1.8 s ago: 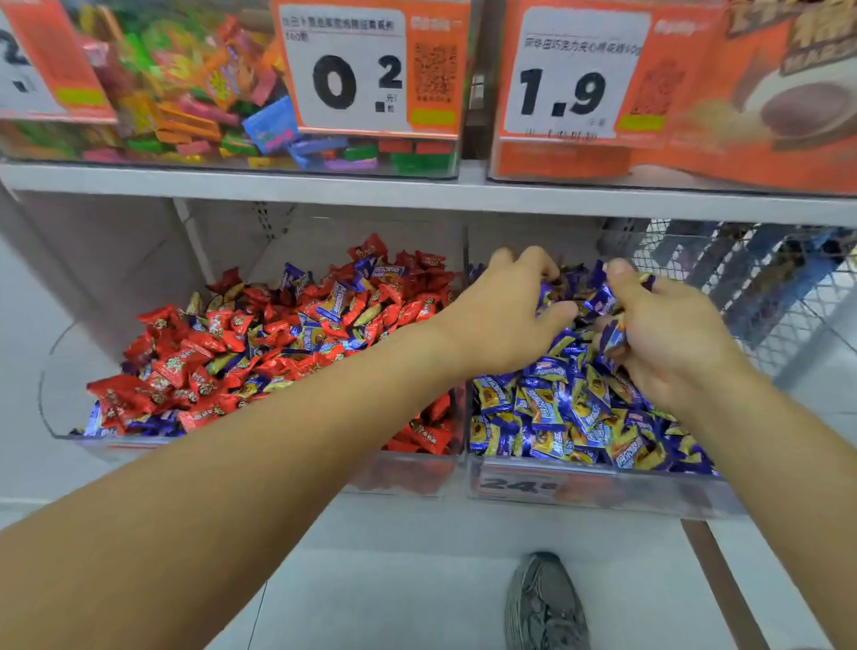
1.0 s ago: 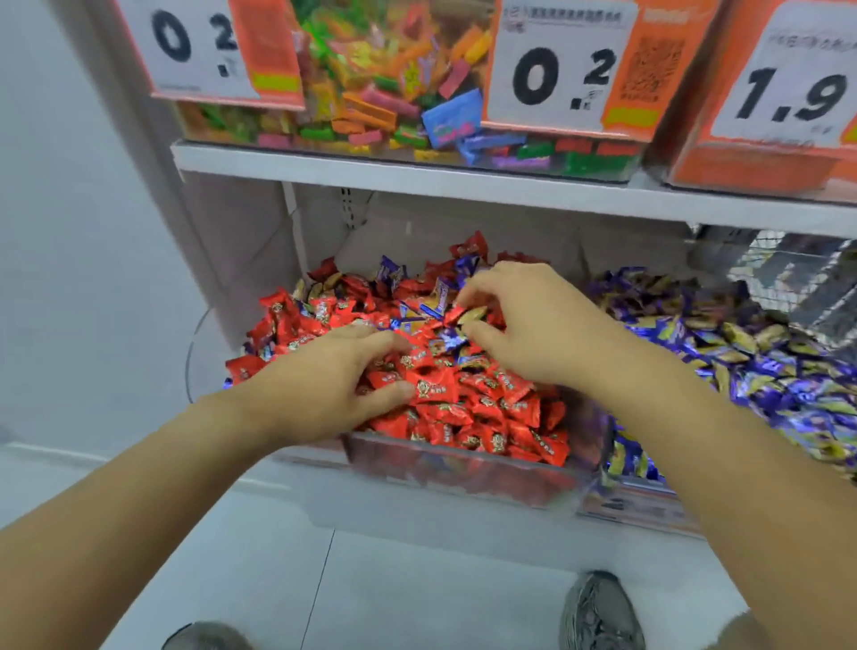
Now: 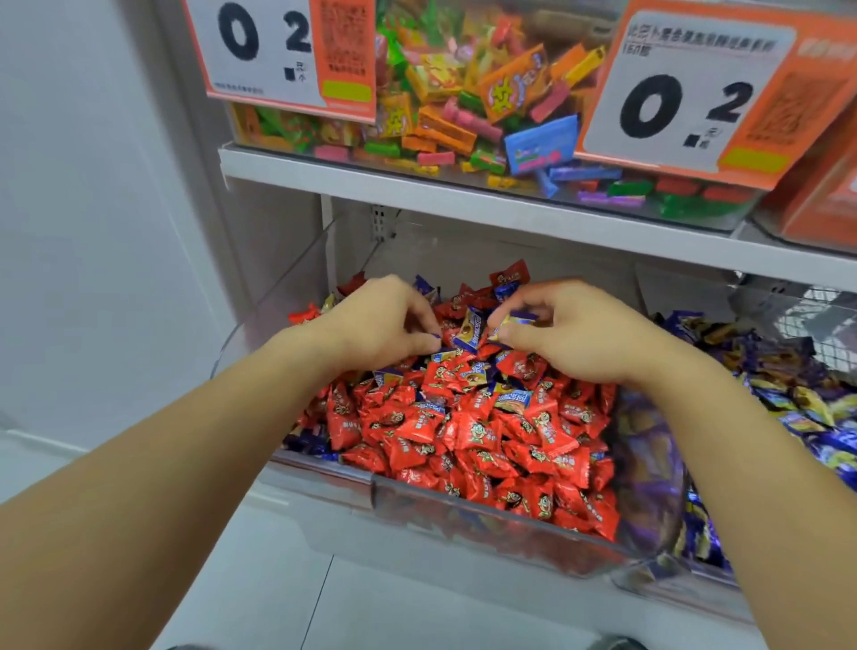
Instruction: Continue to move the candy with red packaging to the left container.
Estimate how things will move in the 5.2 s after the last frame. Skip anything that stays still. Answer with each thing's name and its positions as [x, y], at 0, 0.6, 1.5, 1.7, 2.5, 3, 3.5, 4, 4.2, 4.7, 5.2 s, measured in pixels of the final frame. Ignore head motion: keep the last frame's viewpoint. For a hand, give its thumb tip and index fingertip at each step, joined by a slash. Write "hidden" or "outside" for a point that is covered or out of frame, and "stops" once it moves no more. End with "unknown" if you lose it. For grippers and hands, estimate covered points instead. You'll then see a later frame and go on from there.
handful of blue candies: [424, 288] [422, 289] [466, 335] [471, 360] [438, 313] [431, 303] [448, 326] [480, 358] [487, 374] [495, 371] [525, 330]
handful of blue candies: [516, 323] [515, 306] [529, 319] [515, 344] [503, 345] [520, 354] [515, 321] [526, 359] [529, 356] [541, 331] [638, 309]
red wrapped candy: hidden hidden [549, 316] [533, 342] [522, 342] [537, 348] [537, 335] [553, 367] [555, 364] [563, 335] [656, 334]
left hand: [442, 342]/[441, 337] [433, 287]/[433, 293] [496, 365]/[486, 356] [488, 382]/[485, 366] [461, 321]/[462, 323] [456, 313]/[452, 322] [477, 334]/[478, 330] [496, 373]/[508, 366] [508, 414]/[510, 383] [511, 391]/[494, 387] [556, 310]/[551, 343]
right hand: [497, 325]/[488, 324] [494, 309]/[484, 293] [525, 317]/[521, 300] [497, 361]/[505, 328] [477, 370]/[496, 343] [514, 381]/[514, 353] [496, 338]/[521, 350] [532, 389]/[531, 371] [517, 395]/[527, 354] [538, 350]/[579, 357] [598, 313]/[601, 341]

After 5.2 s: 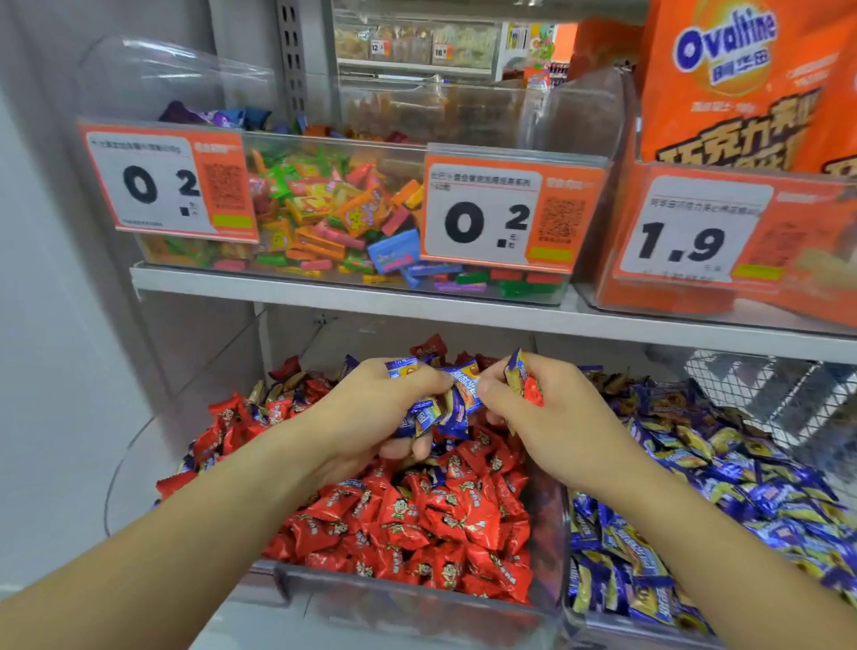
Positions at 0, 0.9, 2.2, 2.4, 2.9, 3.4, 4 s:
handful of blue candies: [426, 399] [383, 403] hidden hidden hidden hidden hidden
handful of blue candies: [514, 371] [480, 367] hidden hidden hidden hidden hidden
left hand: [448, 379]/[445, 409] [411, 373]/[405, 404] [482, 515]/[461, 458] [411, 507]/[396, 449] [313, 505]/[293, 442] [310, 491]/[269, 424] [313, 489]/[265, 412]
right hand: [480, 378]/[490, 403] [469, 369]/[470, 343] [631, 457]/[614, 398] [484, 451]/[459, 410] [283, 411]/[288, 359] [277, 417]/[274, 377] [235, 430]/[254, 410]

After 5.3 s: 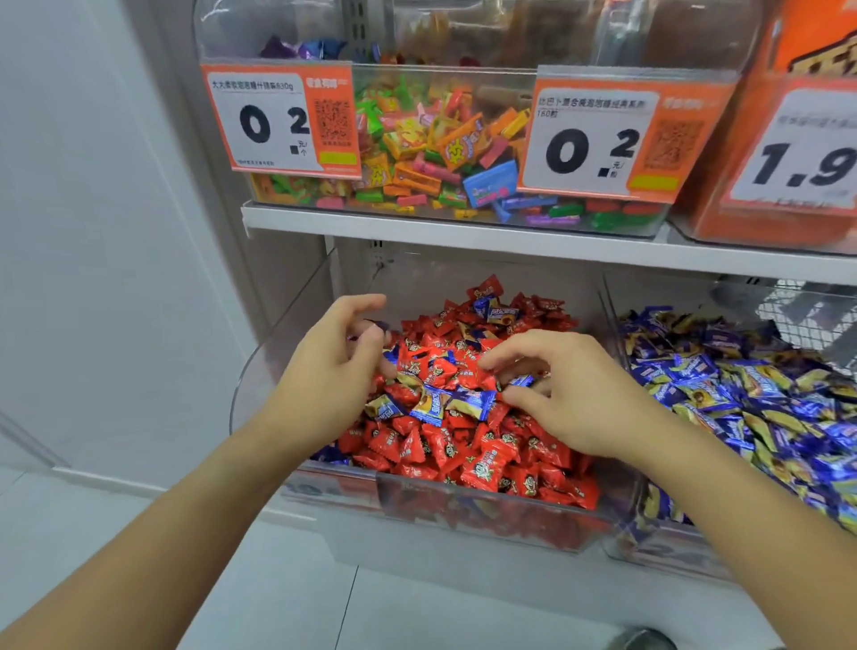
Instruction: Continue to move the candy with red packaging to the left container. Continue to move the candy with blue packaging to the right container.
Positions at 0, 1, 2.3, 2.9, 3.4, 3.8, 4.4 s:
small bunch of blue candies: [386, 346] [354, 355] [516, 343] [673, 335] hidden hidden hidden
small bunch of blue candies: [520, 383] [463, 355] [582, 332] hidden hidden hidden hidden
small bunch of blue candies: hidden hidden hidden hidden [494, 309] [485, 312] [541, 302]
left hand: [376, 325]/[392, 296] [361, 367]/[376, 345] [552, 337]/[543, 359] [690, 351]/[689, 315] [487, 422]/[479, 374] [483, 410]/[476, 381] [469, 339]/[482, 314]
right hand: [503, 388]/[477, 366] [423, 359]/[432, 343] [550, 326]/[554, 335] [788, 321]/[743, 347] [529, 337]/[501, 309] [485, 334]/[472, 303] [519, 304]/[508, 303]

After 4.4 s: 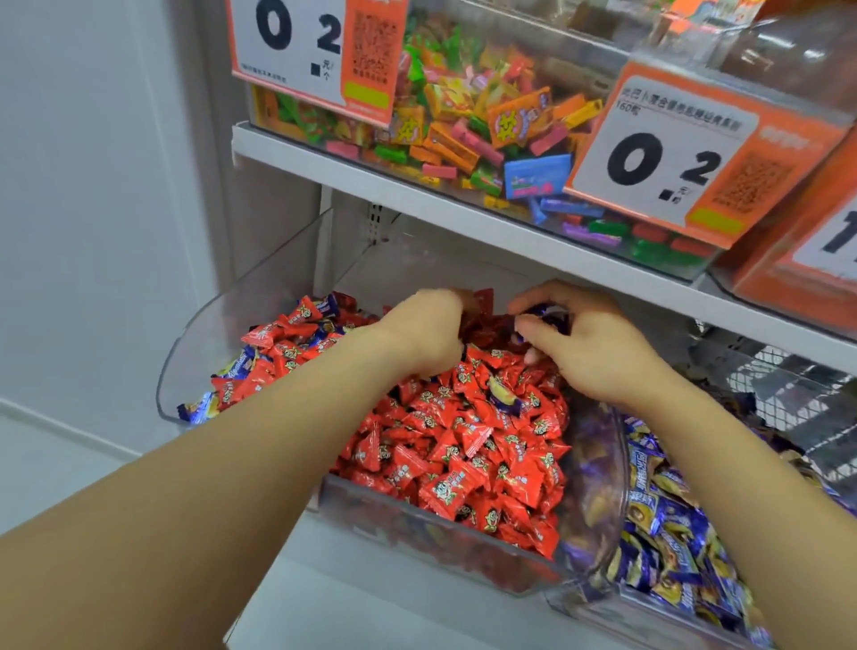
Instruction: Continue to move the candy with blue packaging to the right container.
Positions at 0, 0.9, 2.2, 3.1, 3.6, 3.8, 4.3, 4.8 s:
small bunch of blue candies: [544, 322] [525, 385] [478, 323] [556, 377] [675, 405] [731, 428] hidden hidden
small bunch of blue candies: hidden [390, 295] [408, 349] [408, 365] [527, 357] [681, 382] hidden hidden
left hand: [453, 343]/[472, 319] [405, 296]/[413, 302] [419, 352]/[420, 328] [394, 367]/[388, 360] [541, 335]/[531, 356] [698, 382]/[681, 387] [621, 449]/[600, 404] [380, 381]/[330, 342]
right hand: [518, 318]/[507, 314] [486, 404]/[494, 394] [462, 315]/[452, 319] [536, 360]/[523, 363] [657, 379]/[651, 368] [714, 391]/[712, 384] [639, 448]/[625, 403] [553, 371]/[550, 356]

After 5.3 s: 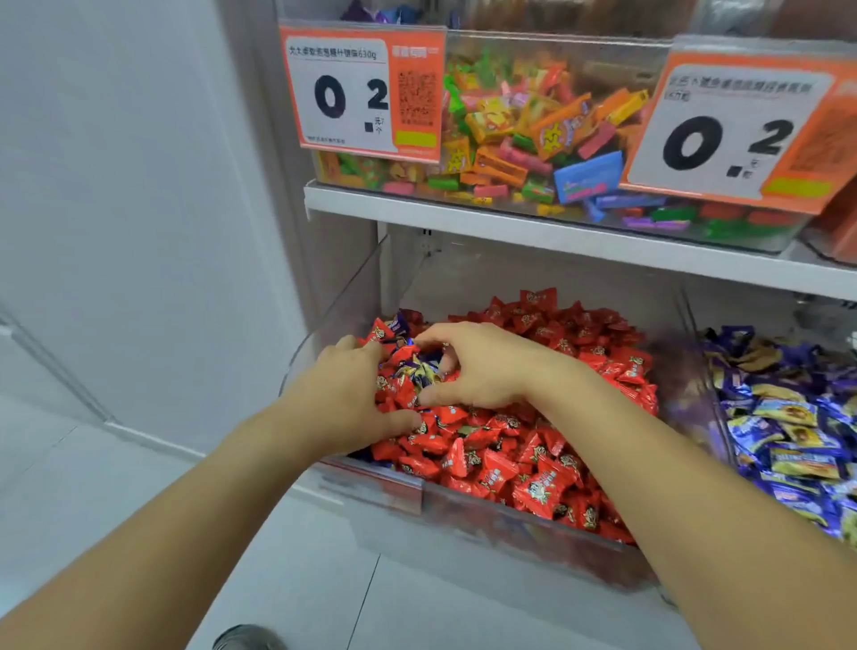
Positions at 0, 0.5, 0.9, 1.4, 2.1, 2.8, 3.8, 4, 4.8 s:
handful of blue candies: [406, 357] [423, 337] [476, 371] [452, 362] [466, 355] [407, 339] [443, 380] [436, 370] [515, 368]
handful of blue candies: [426, 371] [443, 349] [548, 397] [561, 353] [544, 382] [547, 397] [533, 371] [540, 366] [539, 351]
left hand: [424, 420]/[393, 354] [449, 390]/[434, 354] [498, 386]/[510, 364] [462, 336]/[476, 366] [480, 347]/[510, 323] [458, 336]/[424, 347] [468, 401]/[456, 371] [453, 378]/[440, 372] [525, 331]/[527, 343]
right hand: [418, 397]/[416, 338] [432, 381]/[432, 347] [524, 424]/[528, 397] [532, 354]/[541, 351] [521, 396]/[495, 363] [494, 430]/[579, 408] [509, 374]/[501, 372] [514, 369]/[505, 364] [527, 310]/[500, 350]

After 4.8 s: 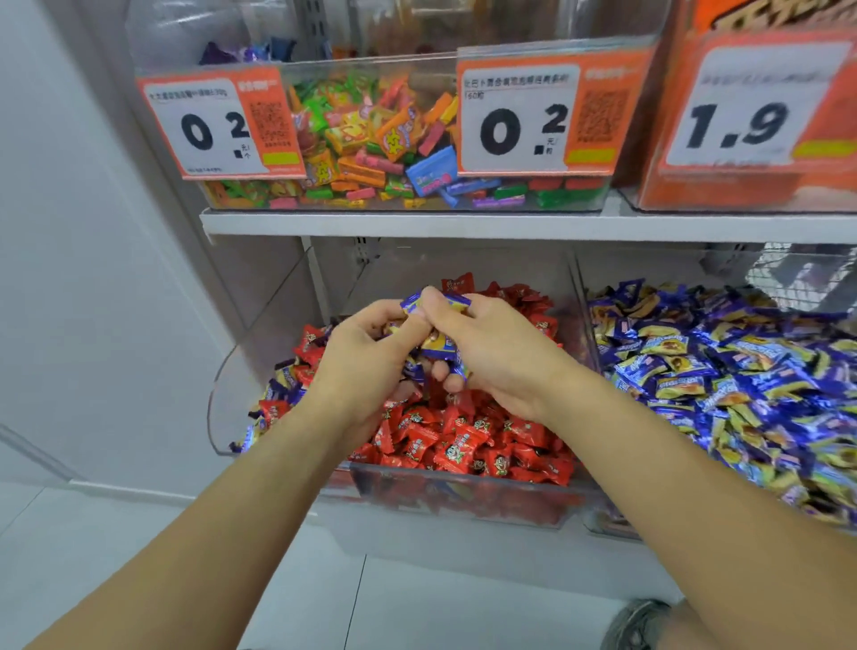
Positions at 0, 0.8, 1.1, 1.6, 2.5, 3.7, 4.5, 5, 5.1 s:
handful of blue candies: [412, 346] [674, 314] hidden hidden hidden hidden hidden hidden hidden
handful of blue candies: [442, 328] [798, 322] hidden hidden hidden hidden hidden hidden hidden
small bunch of blue candies: hidden hidden hidden hidden hidden [462, 395] [473, 323] [482, 322] [465, 349]
blue wrapped candy: hidden hidden hidden hidden hidden hidden [359, 310] [392, 309] [388, 303]
left hand: [426, 313]/[430, 323] [716, 329]/[681, 282] [585, 354]/[565, 328] [374, 387]/[346, 372] [358, 401]/[300, 361] [420, 386]/[415, 353] [377, 293]/[377, 292] [396, 307]/[387, 325] [389, 309]/[395, 301]
right hand: [421, 294]/[411, 334] [796, 259]/[751, 265] [652, 359]/[625, 325] [460, 343]/[433, 298] [357, 382]/[321, 361] [433, 403]/[438, 345] [475, 294]/[457, 304] [453, 336]/[452, 322] [440, 368]/[446, 339]

